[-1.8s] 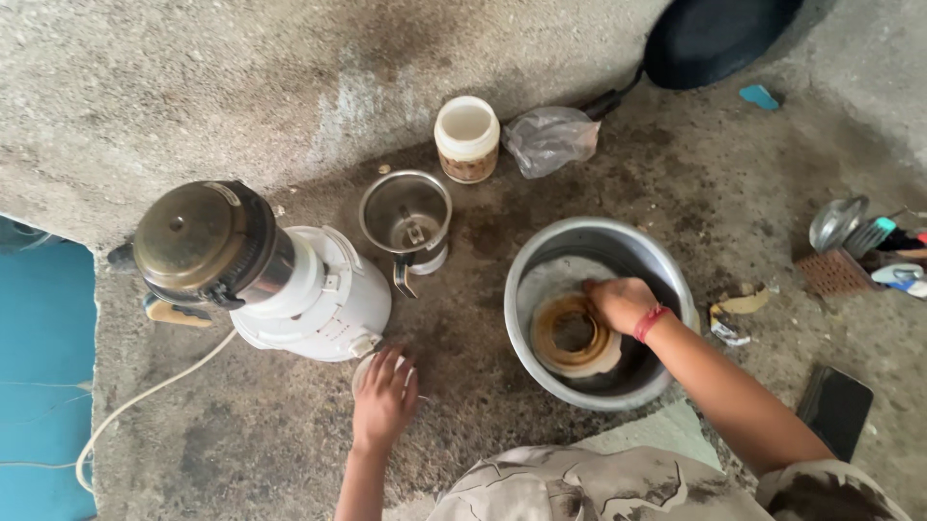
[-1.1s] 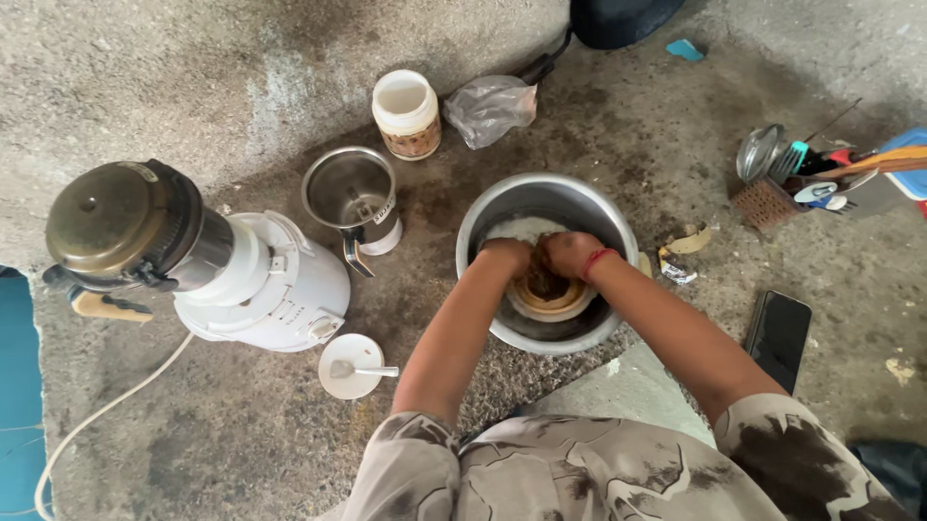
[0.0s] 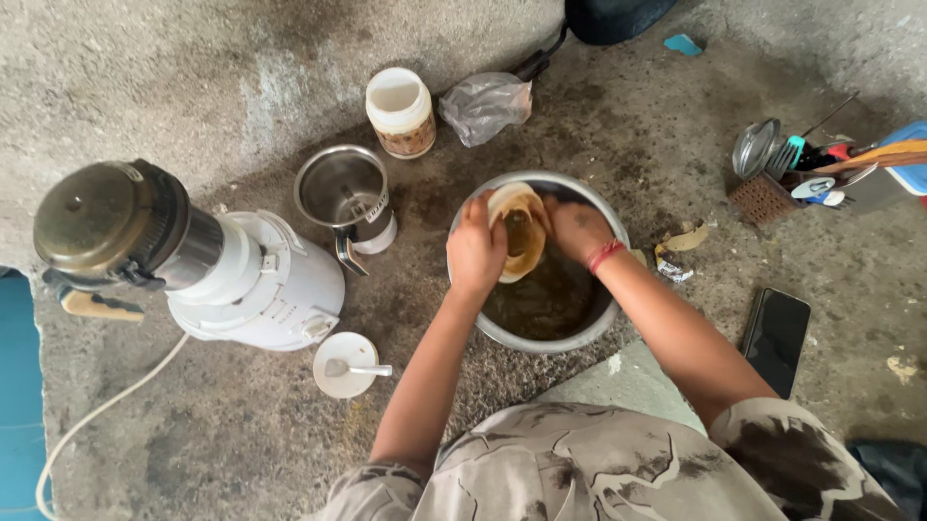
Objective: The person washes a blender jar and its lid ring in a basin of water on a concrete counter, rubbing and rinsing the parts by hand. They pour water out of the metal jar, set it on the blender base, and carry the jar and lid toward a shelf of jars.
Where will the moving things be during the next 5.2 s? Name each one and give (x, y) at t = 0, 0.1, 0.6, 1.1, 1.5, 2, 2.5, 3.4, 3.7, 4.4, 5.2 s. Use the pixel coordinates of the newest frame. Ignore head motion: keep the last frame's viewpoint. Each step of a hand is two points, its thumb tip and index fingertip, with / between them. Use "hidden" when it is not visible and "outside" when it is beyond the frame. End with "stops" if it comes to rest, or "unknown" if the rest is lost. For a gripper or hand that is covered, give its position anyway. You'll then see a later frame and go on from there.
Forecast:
cream blender lid ring: (517, 232) (514, 246) (505, 279) (513, 290) (516, 287) (517, 262) (486, 239) (524, 291) (515, 298) (516, 245) (504, 244)
small clear brownish lid cap: (517, 232) (514, 246) (514, 251) (514, 257) (515, 251) (518, 244) (511, 241) (524, 284) (515, 288) (517, 238) (507, 250)
left hand: (499, 228)/(490, 200) (498, 233)/(493, 204) (505, 241)/(489, 220) (475, 221)/(472, 203) (514, 239)/(499, 213) (480, 218)/(480, 195) (482, 223)/(472, 199) (512, 270)/(509, 252) (512, 259)/(509, 248) (492, 243)/(481, 201) (473, 236)/(480, 205)
right hand: (537, 212)/(550, 220) (532, 244)/(535, 243) (516, 252)/(518, 268) (533, 315)/(520, 292) (520, 268)/(511, 253) (535, 299)/(527, 282) (515, 299)/(505, 270) (546, 273)/(545, 271) (533, 258)/(538, 259) (522, 288)/(509, 237) (514, 300)/(506, 254)

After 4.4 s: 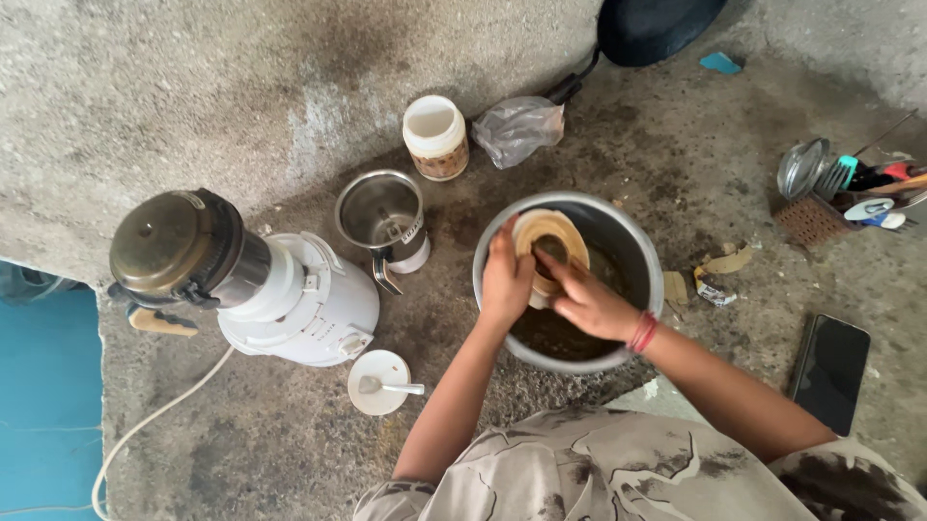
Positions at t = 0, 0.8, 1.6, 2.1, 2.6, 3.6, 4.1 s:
cream blender lid ring: (549, 256) (538, 254) (555, 227) (564, 231) (570, 272) (565, 279) (565, 279)
small clear brownish lid cap: (549, 252) (539, 264) (559, 246) (528, 258) (524, 253) (543, 274) (554, 270)
left hand: (524, 256)/(515, 215) (506, 249)/(513, 219) (553, 258)/(545, 222) (512, 233)/(528, 217) (491, 230)/(527, 228) (516, 242)/(534, 239) (538, 251)/(536, 247)
right hand: (554, 302)/(541, 250) (546, 313)/(538, 267) (564, 282)/(548, 253) (568, 298)/(567, 262) (557, 313)/(552, 311) (545, 255)/(530, 248) (552, 250)/(565, 252)

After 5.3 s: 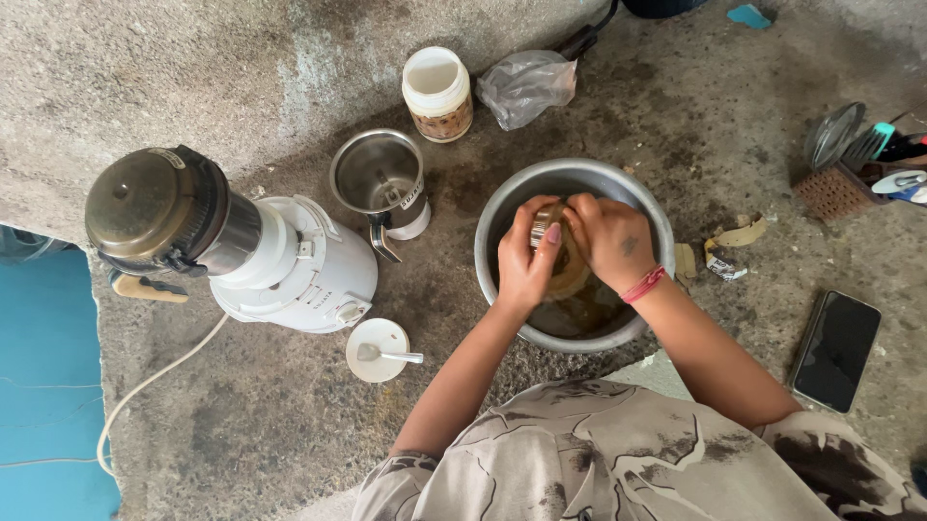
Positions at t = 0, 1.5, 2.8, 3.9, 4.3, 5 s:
small clear brownish lid cap: (547, 227) (552, 231) (556, 258) (535, 230) (527, 229) (537, 243)
left hand: (554, 225)/(549, 201) (535, 207)/(551, 198) (547, 212)/(568, 238) (509, 213)/(529, 203) (510, 205)/(542, 212) (529, 208)/(543, 201)
right hand: (566, 211)/(575, 208) (568, 237)/(557, 215) (564, 231)/(584, 228) (556, 231)/(559, 241) (526, 269)/(508, 225) (542, 254)/(530, 237)

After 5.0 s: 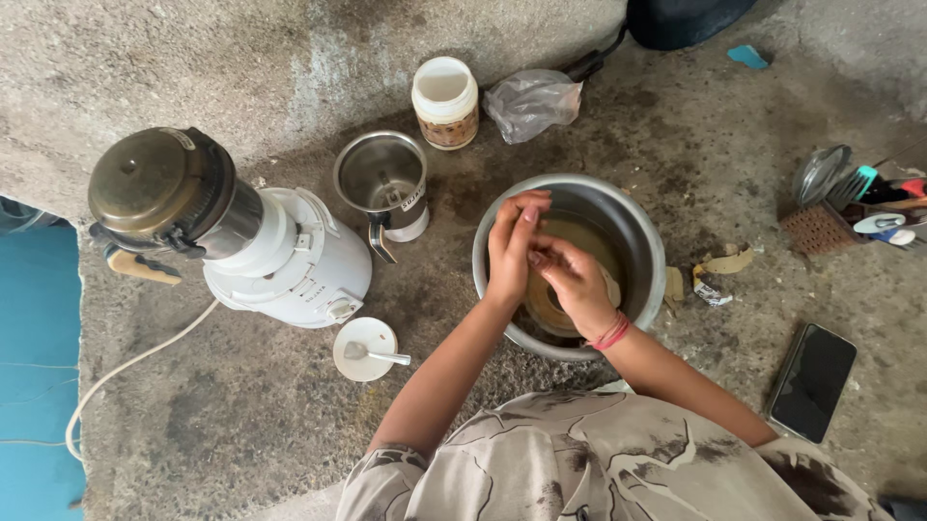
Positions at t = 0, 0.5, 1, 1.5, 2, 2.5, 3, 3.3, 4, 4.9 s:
cream blender lid ring: (558, 304) (558, 304) (558, 304) (558, 304) (558, 304) (585, 288) (642, 264) (648, 234) (639, 190) (605, 240)
small clear brownish lid cap: (536, 247) (534, 242) (549, 231) (563, 221) (557, 246) hidden hidden hidden hidden hidden
left hand: (532, 212)/(545, 207) (529, 202)/(550, 225) (567, 215)/(568, 209) (565, 186)/(577, 204) (535, 246)/(536, 234) (544, 268)/(540, 264) (557, 232)/(547, 220) (564, 212)/(559, 188) (555, 212)/(559, 178) (559, 183)/(572, 162)
right hand: (540, 259)/(529, 242) (530, 292)/(526, 266) (583, 213)/(566, 212) (561, 239)/(560, 237) (573, 280)/(570, 266) (564, 279)/(561, 254) (559, 239)/(553, 222) (568, 214)/(566, 192) (602, 198)/(595, 174) (564, 230)/(598, 203)

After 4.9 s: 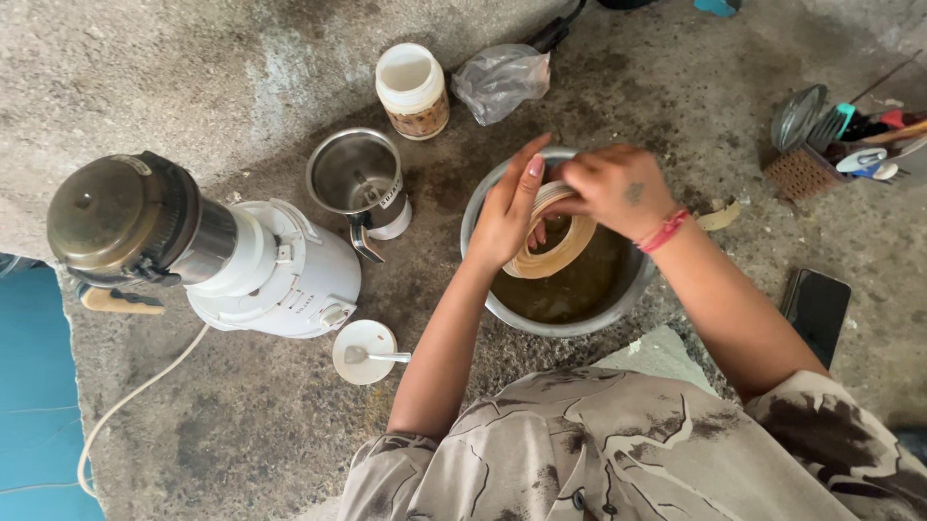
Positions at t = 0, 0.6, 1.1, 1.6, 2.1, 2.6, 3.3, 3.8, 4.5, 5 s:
cream blender lid ring: (549, 232) (560, 213) (543, 211) (533, 206) (544, 229) (513, 223) (534, 220) (523, 205) (509, 206) (540, 224)
left hand: (533, 164)/(544, 140) (504, 159)/(508, 118) (466, 156)/(473, 114) (451, 171)/(492, 140) (534, 175)/(554, 160) (525, 177)/(524, 167) (517, 172)/(532, 177) (512, 170)/(524, 165) (510, 174)/(520, 162) (520, 164)/(553, 187)
right hand: (545, 210)/(576, 179) (579, 185)/(586, 167) (587, 192)/(589, 172) (584, 199)/(586, 178) (588, 191)/(589, 178) (583, 235)/(585, 230) (557, 174)/(551, 165) (582, 196)/(573, 189) (568, 238)/(572, 249) (562, 186)/(554, 177)

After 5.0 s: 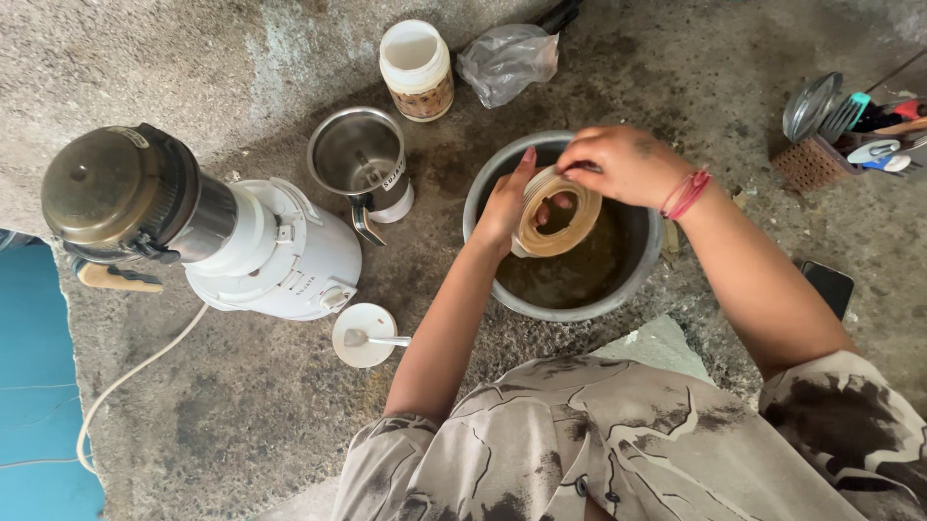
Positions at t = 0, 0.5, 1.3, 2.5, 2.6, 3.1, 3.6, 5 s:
left hand: (528, 154)/(560, 178) (525, 153)/(553, 179) (531, 157)/(559, 179) (534, 156)/(568, 196) (539, 157)/(563, 203) (532, 158)/(571, 190) (556, 163)/(574, 203) (562, 181)/(574, 186)
right hand: (569, 177)/(562, 168) (576, 161)/(572, 152) (583, 162)/(583, 161) (587, 176)/(588, 173) (583, 177)/(587, 174) (588, 181)/(585, 179) (584, 186)/(601, 187) (550, 182)/(533, 178)

